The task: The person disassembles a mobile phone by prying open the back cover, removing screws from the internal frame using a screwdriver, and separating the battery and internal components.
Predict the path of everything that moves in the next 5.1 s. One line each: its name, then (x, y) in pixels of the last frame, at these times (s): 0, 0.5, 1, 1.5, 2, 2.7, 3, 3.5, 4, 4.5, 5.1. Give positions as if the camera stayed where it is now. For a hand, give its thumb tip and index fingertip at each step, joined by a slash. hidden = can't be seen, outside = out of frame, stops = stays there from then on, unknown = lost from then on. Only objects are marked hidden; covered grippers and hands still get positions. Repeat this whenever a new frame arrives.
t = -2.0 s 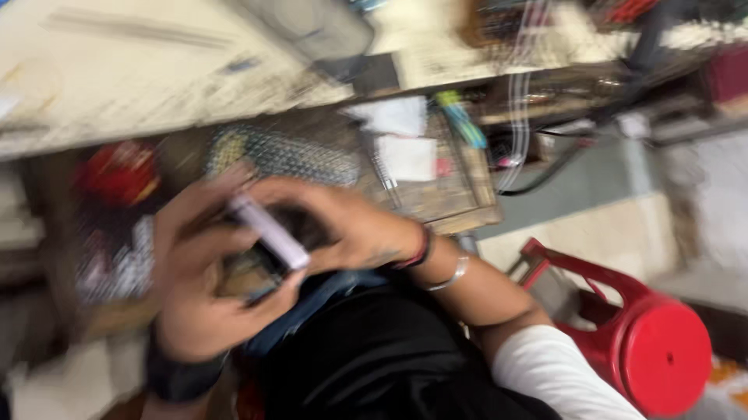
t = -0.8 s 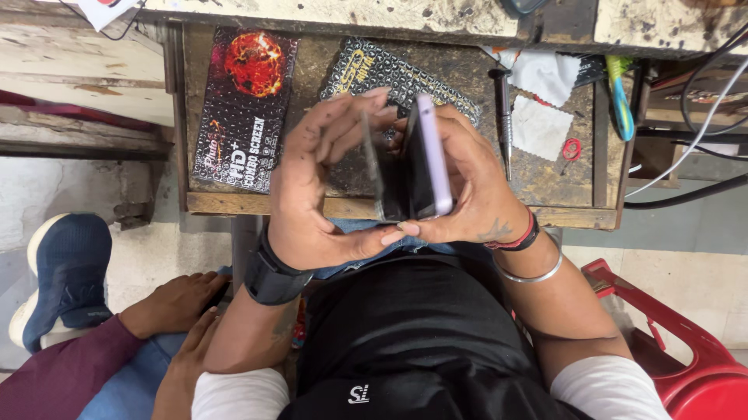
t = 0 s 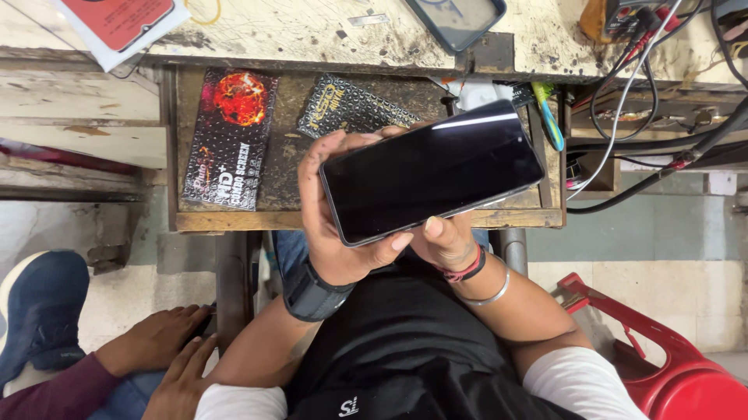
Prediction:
lavender smartphone body: (430, 175) (342, 196) (383, 271) (388, 291) (389, 291) (389, 294) (374, 299) (377, 290) (387, 282) (394, 292) (402, 305)
black phone display panel: (430, 171) (371, 199) (398, 271) (404, 291) (407, 293) (412, 296) (419, 297) (410, 284) (424, 283) stops
left hand: (408, 237)/(340, 141) (370, 242)/(306, 136) (396, 314)/(367, 215) (397, 333)/(377, 239) (400, 333)/(380, 241) (401, 335)/(380, 244) (391, 332)/(380, 242) (390, 331)/(368, 233) (408, 334)/(363, 237) (418, 342)/(373, 248) (374, 276)/(368, 235)
right hand: (428, 227)/(414, 129) (450, 257)/(458, 138) (413, 336)/(408, 245) (418, 355)/(413, 266) (421, 354)/(414, 267) (421, 353)/(413, 267) (424, 347)/(416, 265) (433, 344)/(422, 261) (441, 329)/(431, 259) (441, 331)/(435, 256) (461, 321)/(449, 274)

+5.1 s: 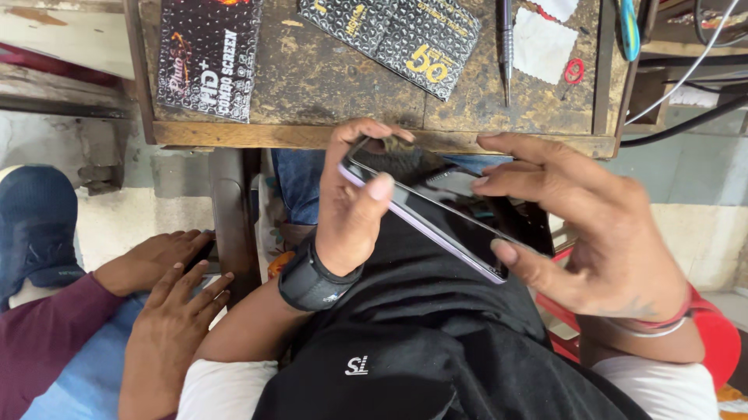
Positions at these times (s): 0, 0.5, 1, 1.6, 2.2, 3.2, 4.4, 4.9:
lavender smartphone body: (423, 222) (420, 209) (415, 59) (448, 55) (408, 38) (403, 74) (378, 52) (391, 49)
black phone display panel: (453, 196) (456, 102) outside outside outside outside outside outside
left hand: (393, 183)/(385, 135) (332, 126)/(412, 118) outside outside outside outside outside outside
right hand: (500, 241)/(490, 185) (518, 92)/(534, 68) outside outside outside outside outside outside

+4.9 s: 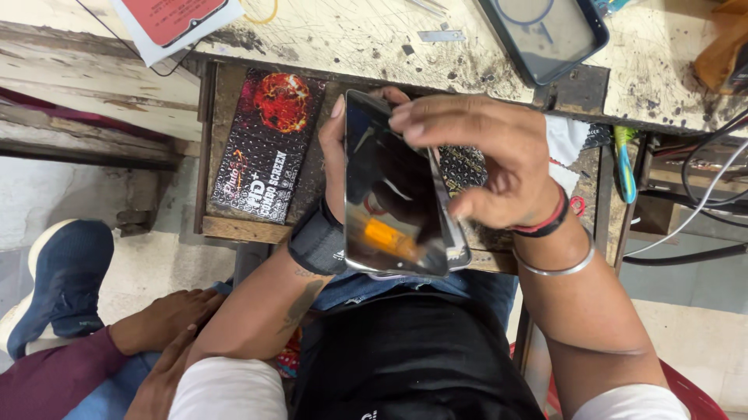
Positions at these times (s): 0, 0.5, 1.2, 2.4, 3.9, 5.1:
lavender smartphone body: (409, 192) (410, 187) (408, 208) (408, 197) (395, 190) (384, 188)
black phone display panel: (395, 187) (416, 178) (457, 131) (444, 137) (427, 148) (384, 186)
left hand: (336, 95)/(402, 98) (319, 104)/(382, 95) (339, 98)/(412, 122) (339, 92)/(410, 110) (340, 88)/(409, 103) (324, 85)/(402, 107)
right hand: (459, 187)/(421, 120) (462, 269)/(437, 181) (421, 145)/(433, 106) (416, 138)/(417, 110) (411, 158)/(394, 137) (422, 215)/(383, 138)

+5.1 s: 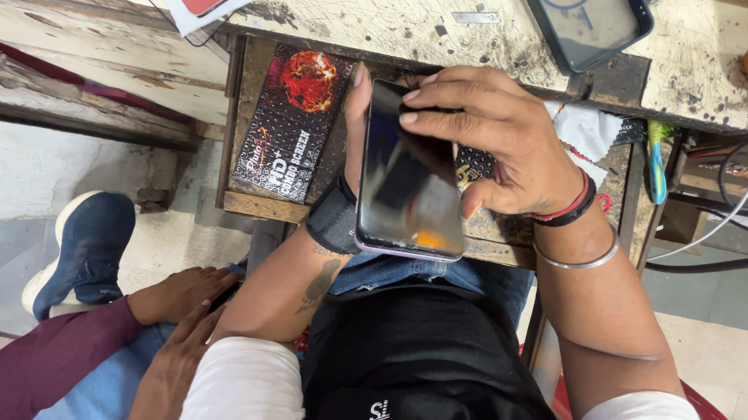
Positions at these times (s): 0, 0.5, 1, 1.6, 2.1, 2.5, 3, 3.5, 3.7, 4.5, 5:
lavender smartphone body: (409, 175) (453, 178) (522, 50) (578, 34) (426, 55) (408, 14) (410, 30) (423, 44) (433, 49) (456, 54) (440, 40)
black phone display panel: (411, 170) (460, 172) hidden hidden hidden hidden hidden hidden hidden hidden hidden
lavender phone back cover: hidden hidden (522, 50) (578, 34) (431, 55) (417, 15) (419, 28) (431, 44) (439, 49) (466, 52) (451, 39)
left hand: (355, 68)/(432, 93) (360, 85)/(439, 96) (426, 140)/(456, 160) (427, 140)/(458, 94) (436, 111)/outside (438, 68)/outside (442, 76)/outside (457, 87)/outside (467, 94)/outside (478, 95)/outside (472, 88)/outside
right hand: (453, 198)/(415, 120) (455, 146)/(444, 132) (519, 150)/(493, 53) (689, 101)/(515, 75) (506, 93)/(463, 96) (460, 127)/(480, 56) (461, 136)/(464, 74) (461, 137)/(466, 85) (459, 139)/(470, 91) (464, 124)/(494, 98) (472, 122)/(488, 117)

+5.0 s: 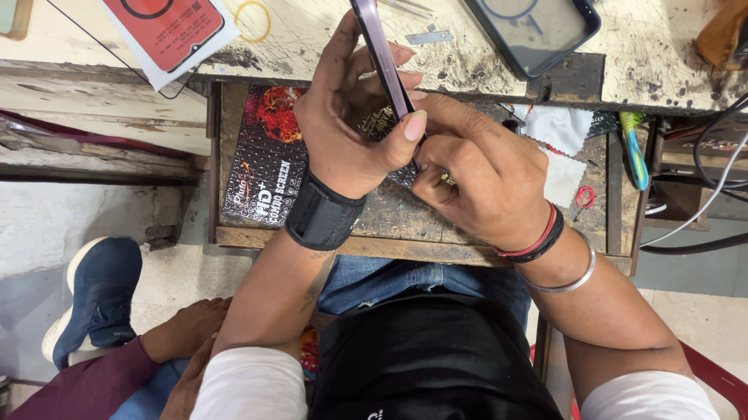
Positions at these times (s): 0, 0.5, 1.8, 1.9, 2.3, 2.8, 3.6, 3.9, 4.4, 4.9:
lavender smartphone body: (388, 76) (363, 83) (360, 90) (362, 90) (372, 95) (376, 98) (391, 94) (361, 81) (365, 88) (371, 89)
lavender phone back cover: (395, 76) (368, 74) (364, 65) (364, 66) (382, 67) (404, 72) (513, 66) (738, 35) (509, 17) outside
left hand: (421, 116)/(352, 20) (405, 107)/(354, 20) (358, 93)/(364, 13) (358, 93)/(364, 13) (356, 98)/(381, 21) (350, 92)/(397, 20) (359, 103)/(425, 76) (319, 81)/(417, 37) (296, 85)/(419, 48) (301, 77)/(420, 44)
right hand: (427, 146)/(435, 143) (416, 158)/(422, 134) (447, 129)/(428, 113) (445, 126)/(431, 114) (486, 102)/(479, 95) (429, 104)/(434, 84) (548, 90)/(555, 76) (690, 83)/(743, 63) (528, 32)/outside (460, 20)/outside

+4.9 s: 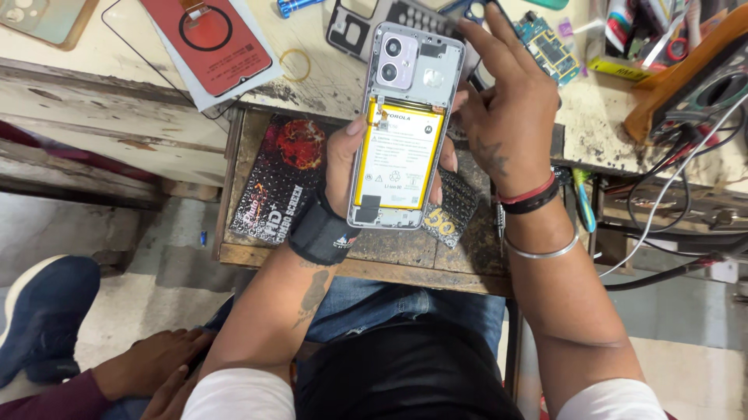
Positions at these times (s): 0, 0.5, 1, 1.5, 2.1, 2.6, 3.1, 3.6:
lavender smartphone body: (404, 128) (424, 126) (423, 122) (407, 119) (447, 195) (418, 197) (411, 204) (415, 207)
black and gold bubble-wrap pouch: (442, 204) (442, 204) (442, 204) (442, 204) (442, 204) (417, 200) (411, 200) (419, 207)
left hand: (354, 114)/(442, 100) (365, 117)/(452, 113) (365, 112)/(447, 117) (352, 110)/(437, 102) (369, 152)/(379, 120) (386, 226)/(393, 145) (381, 234)/(390, 155) (380, 238)/(401, 166)
right hand: (468, 86)/(468, 20) (484, 115)/(477, 89) (492, 119)/(481, 96) (512, 131)/(495, 140) (492, 225)/(483, 205) (453, 211)/(461, 182) (444, 243)/(453, 176) (478, 238)/(499, 195)

